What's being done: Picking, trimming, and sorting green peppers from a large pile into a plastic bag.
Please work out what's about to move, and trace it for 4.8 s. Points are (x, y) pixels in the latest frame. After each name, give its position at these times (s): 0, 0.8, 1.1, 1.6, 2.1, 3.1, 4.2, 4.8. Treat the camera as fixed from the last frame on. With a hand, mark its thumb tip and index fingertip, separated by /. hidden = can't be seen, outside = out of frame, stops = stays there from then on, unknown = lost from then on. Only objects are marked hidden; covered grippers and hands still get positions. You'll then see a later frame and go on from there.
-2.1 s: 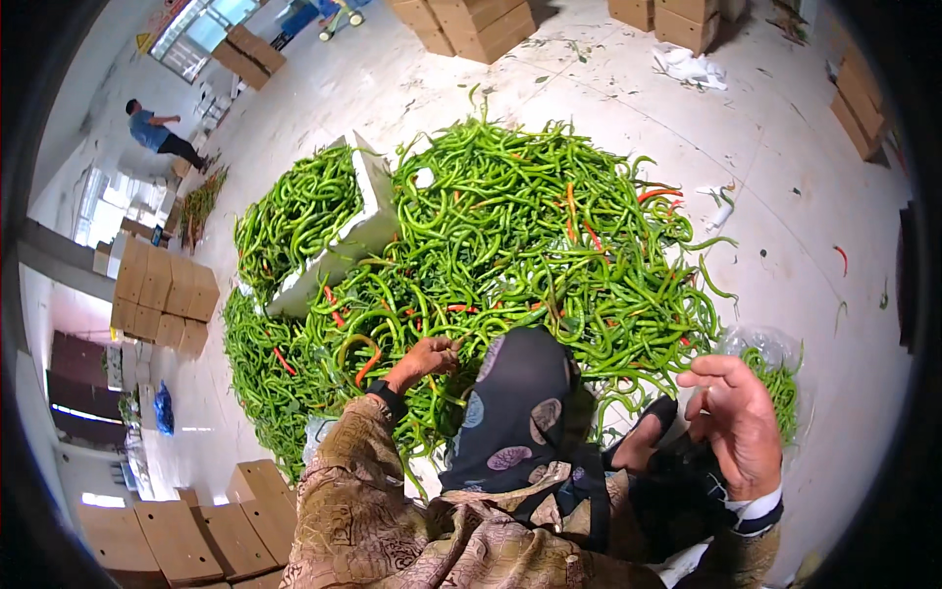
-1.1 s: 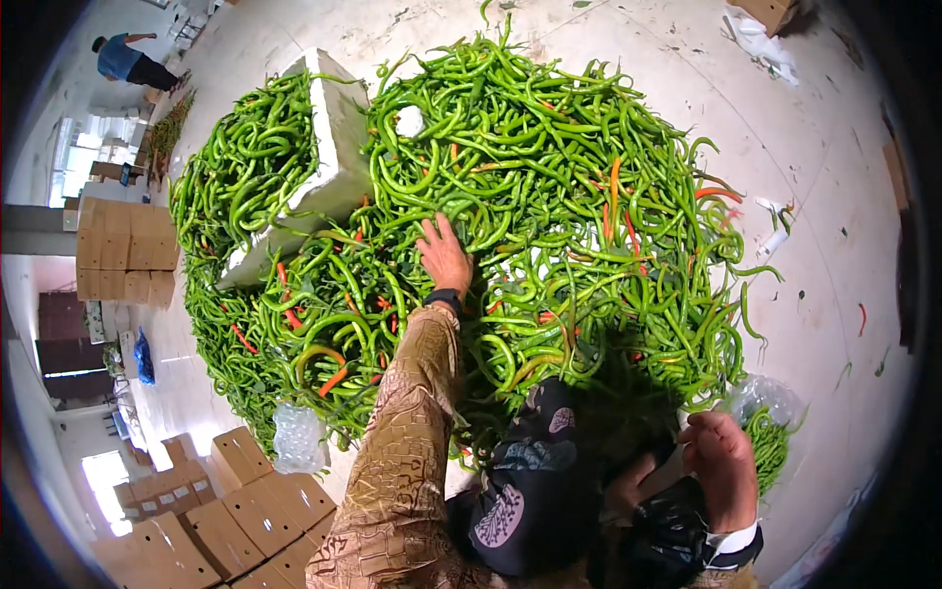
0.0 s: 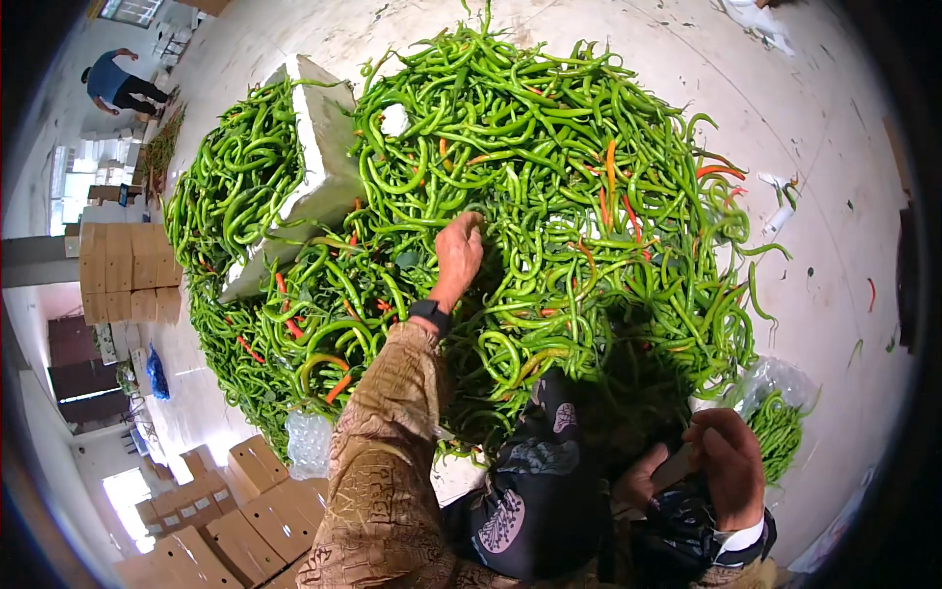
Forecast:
bunch of green peppers: hidden hidden hidden hidden hidden hidden (716, 358) (759, 357)
long curved green pepper: hidden hidden hidden hidden hidden hidden (649, 377) (612, 366)
left hand: (477, 229)/(479, 221) (603, 334)/(598, 328) (539, 269)/(545, 247) (606, 340)/(617, 333) (531, 291)/(527, 273) (482, 280)/(482, 272) (630, 388)/(656, 356) (594, 282)/(607, 271)
right hand: (712, 435)/(701, 418) (701, 433)/(688, 420) (698, 437)/(686, 423) (689, 430)/(678, 416) (706, 397)/(691, 399) (681, 413)/(672, 397) (726, 375)/(696, 362) (747, 381)/(728, 380)

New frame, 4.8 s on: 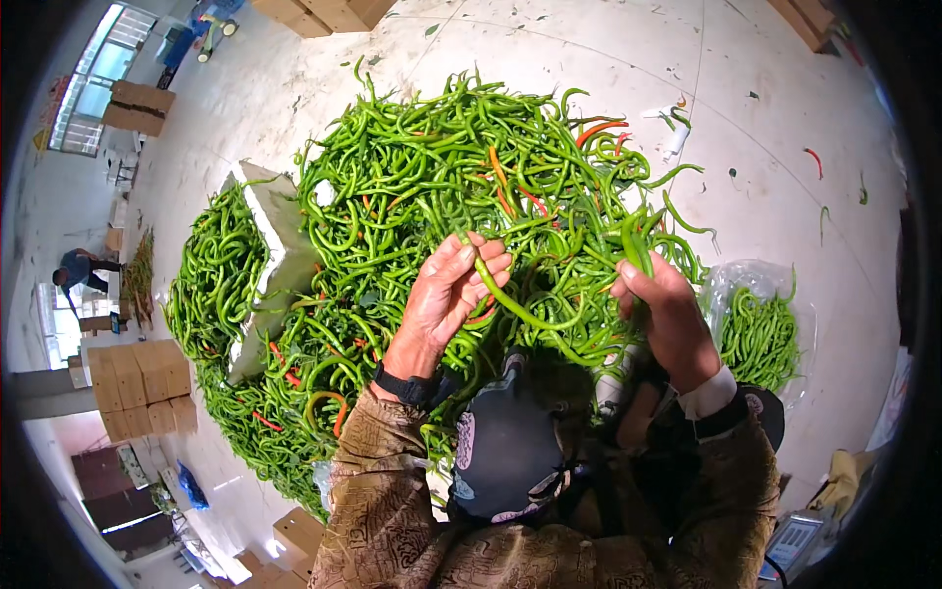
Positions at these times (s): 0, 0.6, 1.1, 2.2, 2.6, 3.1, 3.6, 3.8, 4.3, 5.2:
bunch of green peppers: (636, 247) (570, 283) (598, 295) (602, 289) (603, 295) (591, 301) (600, 296) (603, 292) (628, 285) (627, 282)
green pepper: hidden hidden hidden hidden hidden hidden (452, 275) (477, 280) (436, 267) hidden
left hand: (467, 249)/(478, 238) (509, 259)/(516, 252) (406, 290)/(405, 274) (469, 306)/(469, 296) (405, 287)/(382, 292) (410, 288)/(393, 285) (465, 298)/(473, 281) (479, 301)/(476, 284) (458, 287)/(464, 288) (529, 291)/(530, 285)
right hand: (629, 270)/(621, 280) (576, 325)/(576, 321) (591, 315)/(591, 321) (593, 314)/(590, 309) (596, 319)/(593, 315) (589, 325)/(586, 325) (591, 321)/(588, 317) (594, 315)/(589, 313) (618, 316)/(612, 316) (619, 307)/(613, 304)

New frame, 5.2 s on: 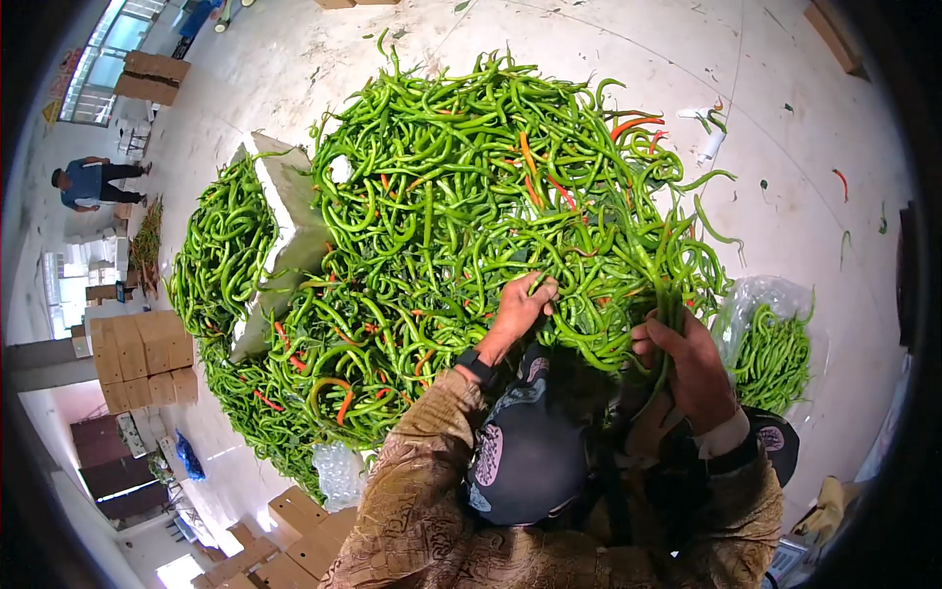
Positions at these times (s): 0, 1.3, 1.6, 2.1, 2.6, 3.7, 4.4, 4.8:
bunch of green peppers: (667, 294) (648, 289) (653, 287) (652, 302) (637, 310) (637, 314) (637, 308) (703, 273)
curled green pepper: hidden hidden hidden hidden hidden (508, 306) (600, 320) (577, 277)
left hand: (555, 287)/(556, 281) (537, 256)/(554, 251) (516, 284)/(518, 277) (396, 295)/(384, 286) (402, 293)/(398, 289) (499, 298)/(509, 278) (614, 309)/(623, 249) (573, 255)/(581, 242)
right hand: (657, 321)/(649, 316) (641, 324)/(633, 310) (644, 319)/(636, 304) (642, 328)/(637, 321) (631, 337)/(626, 332) (628, 340)/(620, 332) (640, 327)/(620, 297) (695, 311)/(688, 290)

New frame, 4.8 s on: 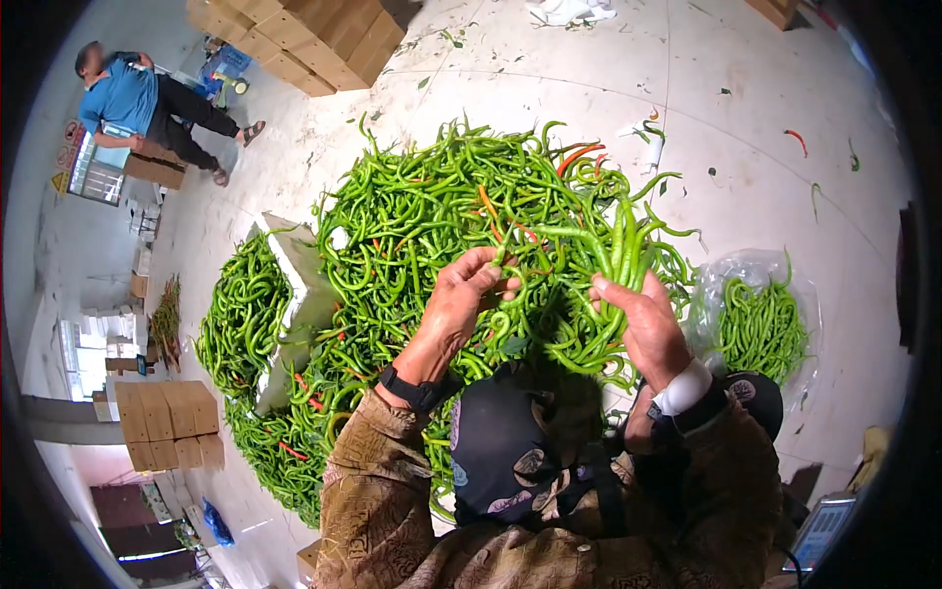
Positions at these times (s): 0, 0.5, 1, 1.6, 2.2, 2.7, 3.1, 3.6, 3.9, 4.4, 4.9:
bunch of green peppers: (626, 258) (586, 263) (677, 227) (791, 325) (744, 307) stops
handful of green peppers and leaves: hidden hidden hidden hidden hidden hidden hidden hidden (451, 274) (516, 301) hidden
left hand: (502, 266)/(510, 257) (565, 262)/(575, 254) (463, 318)/(473, 315) (462, 394)/(470, 393) (456, 345)/(461, 344) (417, 293)/(397, 280) (447, 275)/(414, 274) (435, 296)/(415, 278) (449, 284)/(439, 268) (522, 315)/(503, 274) (455, 310)/(456, 305)
right hand: (602, 282)/(597, 268) (580, 295)/(569, 259) (685, 257)/(672, 215) (805, 346)/(801, 339) (786, 371)/(770, 328) (624, 327)/(611, 317) (614, 327)/(606, 321) (609, 331)/(602, 327) (617, 328)/(611, 325) stops

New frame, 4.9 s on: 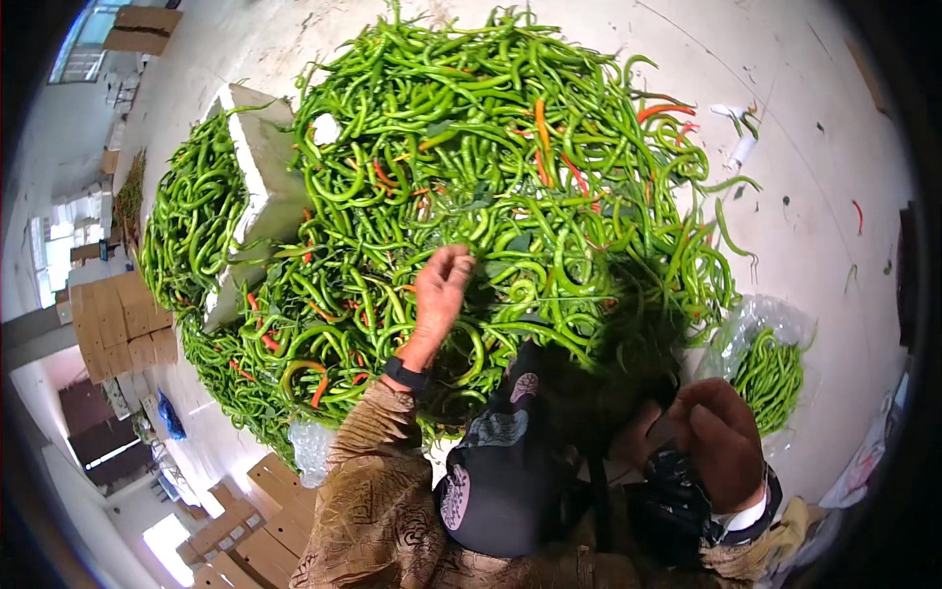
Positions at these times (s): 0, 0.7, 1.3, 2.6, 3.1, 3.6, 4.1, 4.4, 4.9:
bunch of green peppers: hidden hidden hidden hidden hidden hidden (606, 382) (654, 307) (659, 297)
left hand: (468, 260)/(468, 251) (550, 279)/(553, 263) (605, 332)/(603, 312) (614, 299)/(636, 294) (618, 287)/(631, 279) (626, 327)/(638, 318) (587, 368)/(602, 361) (638, 314)/(642, 299) (648, 298)/(639, 303)
right hand: (700, 413)/(685, 396) (739, 401)/(725, 379) (767, 394)/(752, 375) (796, 399)/(782, 377) (805, 417)/(794, 391) (805, 425)/(792, 402) (800, 420)/(787, 401) (798, 420)/(787, 400) (783, 413)/(773, 394)

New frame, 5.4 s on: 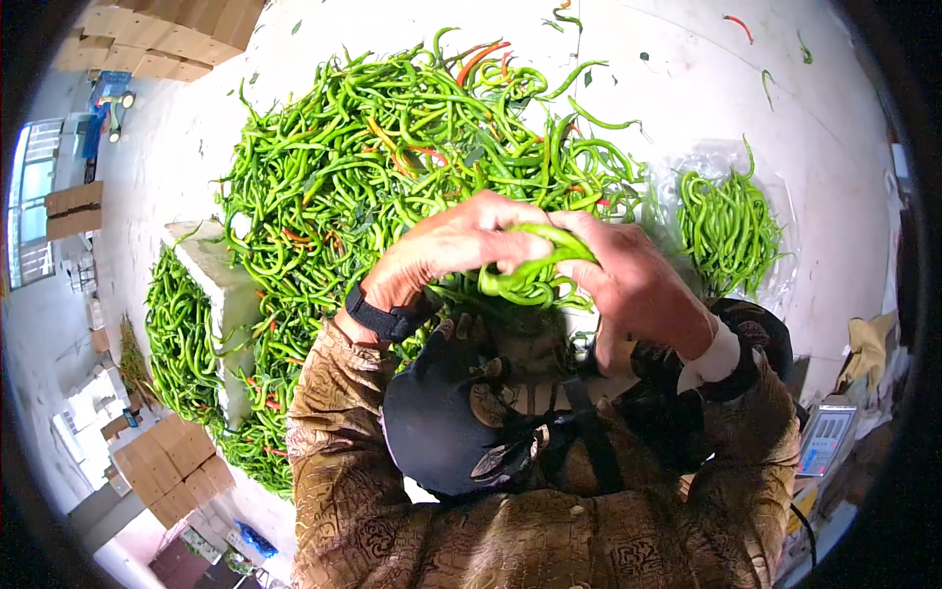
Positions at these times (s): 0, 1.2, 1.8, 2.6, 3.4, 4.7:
bunch of green peppers: (542, 253) (597, 184) (610, 184) (578, 211) (551, 213) hidden
left hand: (547, 249)/(552, 255) (446, 194)/(449, 182) (466, 252)/(466, 239) (432, 243)/(435, 240) (503, 245)/(494, 260) (419, 322)/(424, 323)
right hand: (570, 268)/(563, 218) (599, 212)/(585, 205) (615, 211)/(607, 203) (582, 223)/(563, 222) (554, 231)/(528, 207) (794, 396)/(782, 301)

